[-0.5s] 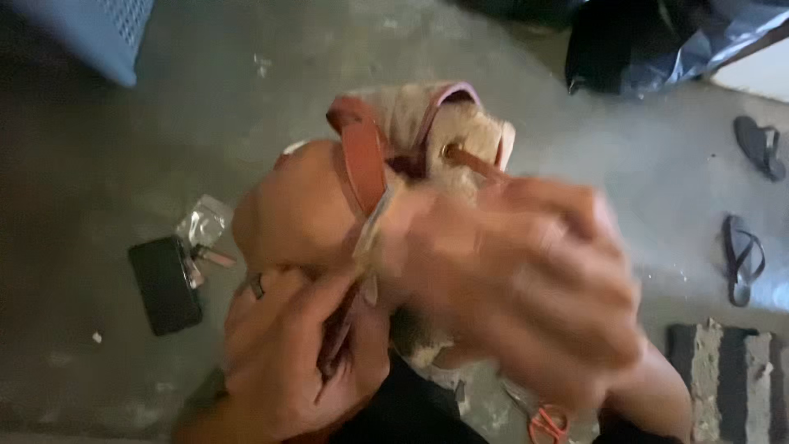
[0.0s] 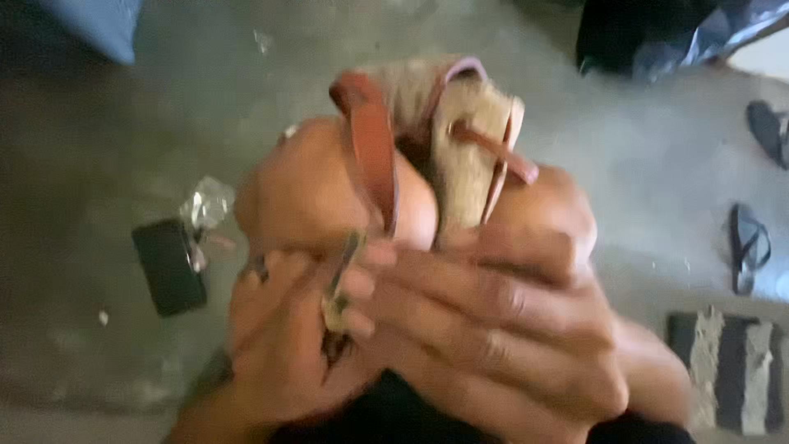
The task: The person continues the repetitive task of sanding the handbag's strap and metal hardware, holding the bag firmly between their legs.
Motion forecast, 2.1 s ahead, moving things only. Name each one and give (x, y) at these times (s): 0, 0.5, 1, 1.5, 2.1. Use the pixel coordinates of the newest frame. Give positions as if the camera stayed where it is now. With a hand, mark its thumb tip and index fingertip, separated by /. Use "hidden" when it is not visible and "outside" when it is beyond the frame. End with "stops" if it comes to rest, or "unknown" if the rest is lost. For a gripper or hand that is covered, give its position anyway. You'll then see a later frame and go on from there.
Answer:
small folded piece of sandpaper: (341, 281) (383, 188) (356, 230) (339, 283) (351, 259)
beige handbag with reddish-brown strap: (429, 141) (428, 129) (423, 149) (437, 118) (437, 128)
left hand: (386, 303)/(349, 275) (381, 305)/(352, 250) (382, 304)/(352, 245) (382, 283)/(356, 267) (380, 274)/(357, 238)
right hand: (413, 268)/(399, 269) (419, 272)/(387, 305) (427, 256)/(383, 252) (210, 251)/(233, 264) (228, 184)/(237, 141)

